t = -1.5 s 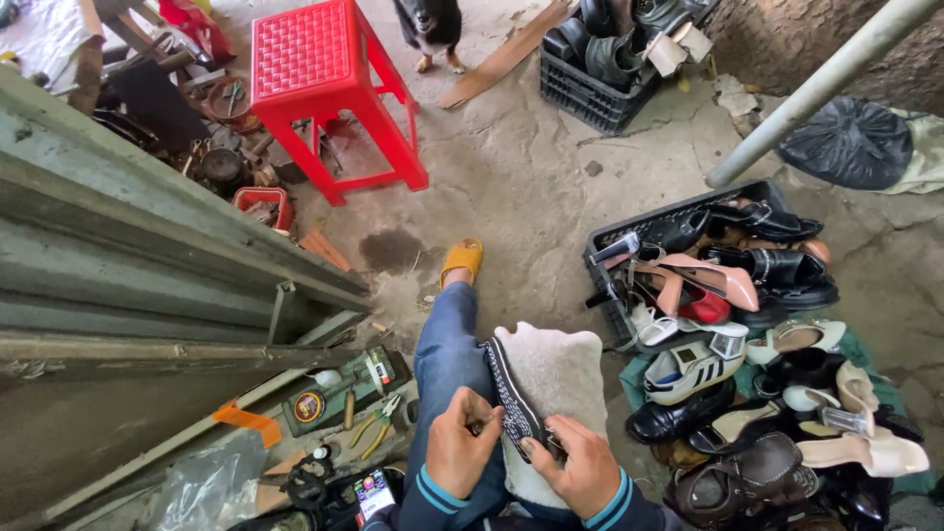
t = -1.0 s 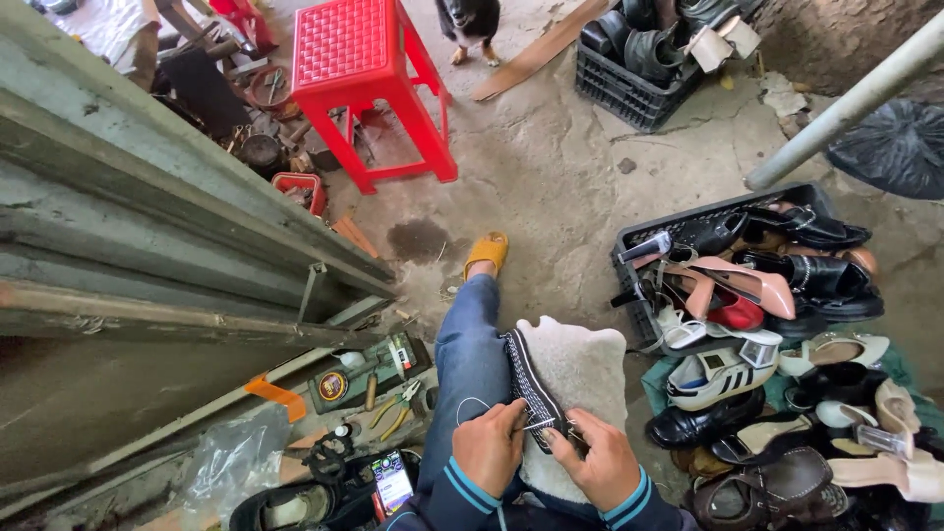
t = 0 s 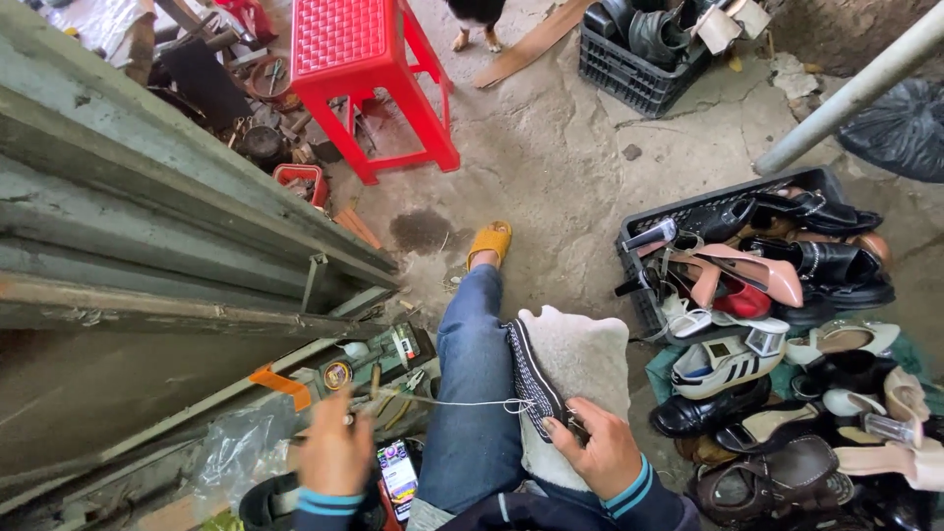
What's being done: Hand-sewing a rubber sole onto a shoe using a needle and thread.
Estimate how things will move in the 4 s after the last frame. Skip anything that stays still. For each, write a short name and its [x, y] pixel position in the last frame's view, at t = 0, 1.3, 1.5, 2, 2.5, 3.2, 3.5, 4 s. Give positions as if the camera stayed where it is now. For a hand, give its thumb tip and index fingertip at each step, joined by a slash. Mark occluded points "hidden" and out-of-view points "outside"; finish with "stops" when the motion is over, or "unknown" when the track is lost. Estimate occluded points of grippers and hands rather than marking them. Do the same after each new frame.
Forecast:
black rubber sole with white stitching: [534, 382] [540, 384] [545, 383] [560, 375] [559, 375] [558, 374] [555, 371] [545, 404]
sewing awl needle: [350, 413] [528, 431] [530, 429] [550, 401] [573, 406] [561, 407] [562, 406] hidden
white thread: [465, 403] [466, 406] [465, 403] [503, 382] [508, 384] [485, 387] stops
left hand: [369, 413]/[354, 385] [533, 429]/[541, 419] [543, 423]/[538, 434] [530, 429]/[545, 397] [550, 429]/[568, 409] [536, 420]/[559, 413] [538, 414]/[566, 405] [516, 439]/[534, 423]
right hand: [546, 420]/[570, 435] [550, 450]/[585, 449] [564, 439]/[587, 447] [603, 421]/[611, 437] [602, 420]/[609, 433] [587, 424]/[610, 443] [574, 420]/[598, 440] [686, 396]/[706, 381]

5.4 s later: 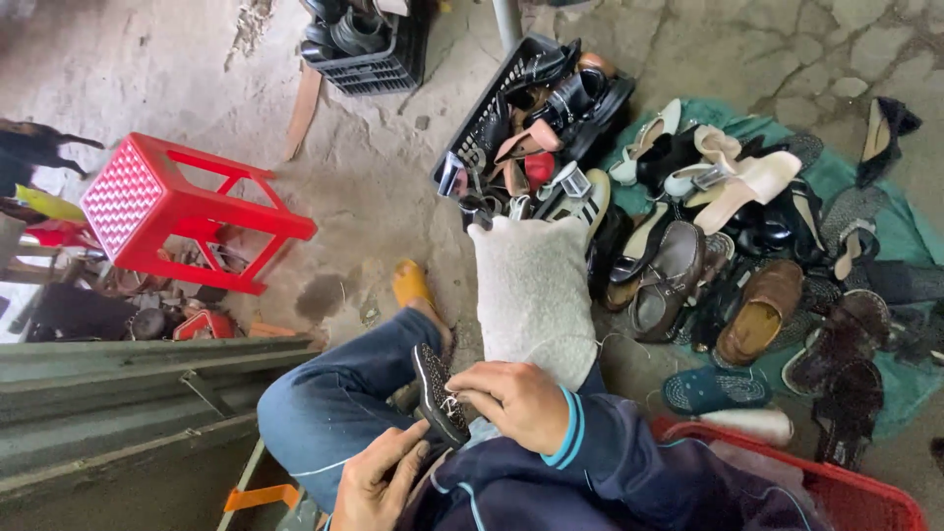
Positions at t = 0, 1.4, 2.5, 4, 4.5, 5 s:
black rubber sole with white stitching: [440, 395] [428, 292] [424, 300] [437, 298] [434, 292] [452, 296]
sewing awl needle: hidden [386, 350] [412, 342] [410, 337] [424, 337] [442, 328]
white thread: [448, 401] [417, 340] [370, 326] [377, 335] [362, 325] [371, 337]
left hand: [422, 450]/[430, 424] [418, 353]/[378, 363] [415, 333]/[415, 354] [418, 335]/[423, 325] [431, 325]/[436, 311] [443, 321]/[447, 306]
right hand: [460, 394]/[448, 386] [452, 305]/[443, 286] [425, 339]/[446, 294] [465, 318]/[465, 324] [492, 278]/[499, 308] [476, 313]/[493, 314]

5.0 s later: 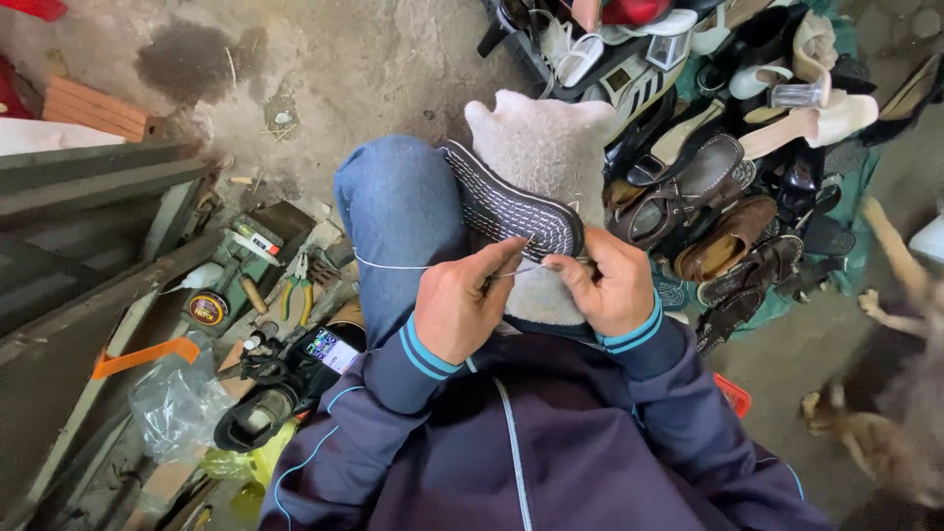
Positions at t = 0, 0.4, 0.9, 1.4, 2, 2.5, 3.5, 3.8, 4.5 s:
black rubber sole with white stitching: [512, 209] [512, 205] [511, 205] [507, 209] [492, 227] [494, 230] [491, 232] [491, 227] [491, 244]
sewing awl needle: [509, 273] [515, 246] [524, 246] [512, 249] hidden hidden [475, 266] [383, 281] [454, 286]
white thread: [398, 267] [423, 266] [424, 266] [367, 263] [367, 263] [366, 276] [527, 257] [437, 263] [472, 280]
left hand: [512, 263]/[521, 240] [489, 287]/[509, 249] [495, 285]/[517, 254] [478, 280]/[503, 257] [462, 274]/[481, 249] [488, 266]/[481, 261] [495, 280]/[477, 263] [437, 287]/[368, 296] [473, 289]/[473, 290]
right hand: [553, 255]/[568, 256] [564, 236]/[571, 249] [563, 230]/[570, 248] [539, 260]/[574, 268] [615, 213]/[619, 224] [545, 281]/[533, 271] [558, 270]/[548, 223] [535, 265]/[526, 240] [533, 295]/[524, 252]

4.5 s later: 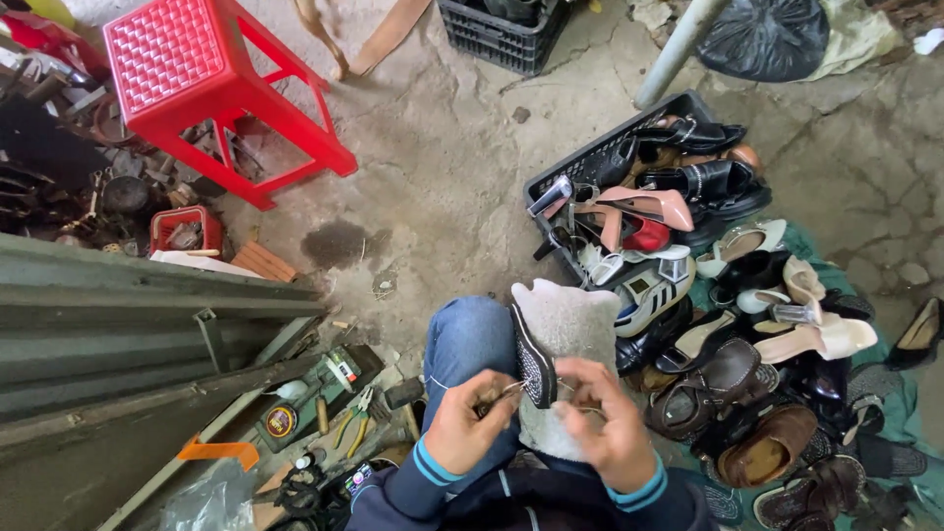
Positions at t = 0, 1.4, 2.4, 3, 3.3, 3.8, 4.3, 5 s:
black rubber sole with white stitching: [533, 360] [540, 349] [543, 349] [534, 353] [534, 353] [534, 353] [534, 353] [555, 362]
sewing awl needle: [501, 392] [525, 412] [527, 398] [452, 400] [519, 406] [517, 403] [523, 403] [536, 371]
white thread: [516, 386] [469, 387] [452, 384] [477, 388] [456, 362] [460, 361] [463, 363] [447, 365]
left hand: [515, 397]/[516, 399] [541, 404]/[533, 409] [541, 409]/[539, 407] [458, 386]/[459, 356] [508, 399]/[521, 386] [520, 402]/[531, 377] [525, 402]/[536, 377] [517, 386]/[531, 369]
right hand: [561, 407]/[556, 371] [567, 384]/[581, 398] [571, 380]/[577, 391] [629, 374]/[636, 376] [583, 380]/[577, 357] [591, 387]/[574, 376] [565, 401]/[573, 363] [609, 377]/[611, 389]

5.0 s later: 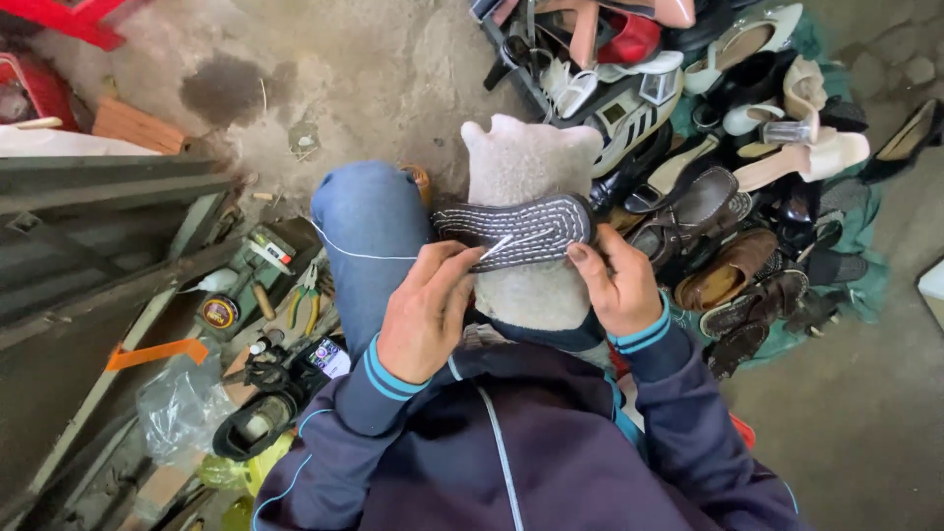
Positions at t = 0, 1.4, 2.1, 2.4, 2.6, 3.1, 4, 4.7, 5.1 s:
black rubber sole with white stitching: [513, 232] [494, 236] [485, 240] [479, 242] [483, 240] [484, 244] [482, 246] [479, 244] [501, 233]
sewing awl needle: [488, 254] hidden hidden hidden hidden hidden [422, 285] [439, 274] [497, 264]
white thread: [376, 257] [357, 232] [357, 232] [355, 238] [539, 267] [366, 234] [403, 253] [384, 243] [383, 245]
left hand: [465, 275]/[481, 252] [468, 265]/[491, 251] [456, 260]/[482, 246] [458, 262]/[461, 265] [470, 258]/[463, 265] [463, 256]/[462, 263] [436, 285]/[406, 300] [448, 259]/[437, 289] [492, 268]/[487, 257]
right hand: [578, 245]/[579, 257] [510, 261]/[541, 275] [570, 225]/[580, 201] [525, 265]/[518, 260] [574, 267]/[558, 271] [512, 247]/[502, 233] [542, 264]/[523, 261] [480, 277]/[506, 225] [518, 255]/[522, 239]

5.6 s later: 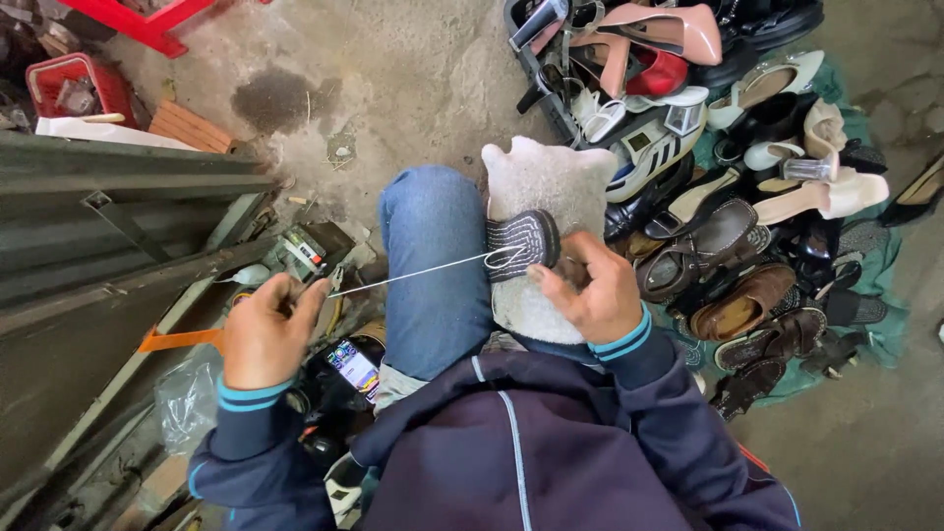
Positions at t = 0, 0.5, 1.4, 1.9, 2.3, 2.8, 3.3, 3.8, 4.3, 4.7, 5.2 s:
sewing awl needle: [307, 296] [491, 281] [532, 287] [497, 239] [529, 256] [536, 252] [517, 257] hidden hidden hidden hidden
white thread: [425, 271] [574, 250] [415, 274] [391, 280] [426, 274] [426, 272] [426, 272] [469, 265] [519, 257] [564, 249] [533, 267]
left hand: [322, 290]/[304, 313] [479, 282]/[494, 255] [511, 278]/[533, 254] [473, 268]/[490, 239] [506, 285]/[524, 265] [506, 282]/[528, 260] [482, 281]/[512, 263] [480, 266]/[499, 255] [472, 256]/[484, 257] [474, 255]/[492, 254] [465, 255]/[488, 254]
right hand: [534, 269]/[556, 264] [695, 237]/[670, 286] [555, 270]/[569, 268] [580, 253]/[583, 271] [581, 254]/[584, 272] [577, 256]/[584, 272] [542, 272]/[574, 287] [596, 247]/[588, 258] [538, 264]/[539, 260] [586, 245]/[589, 216] [540, 269]/[543, 264]

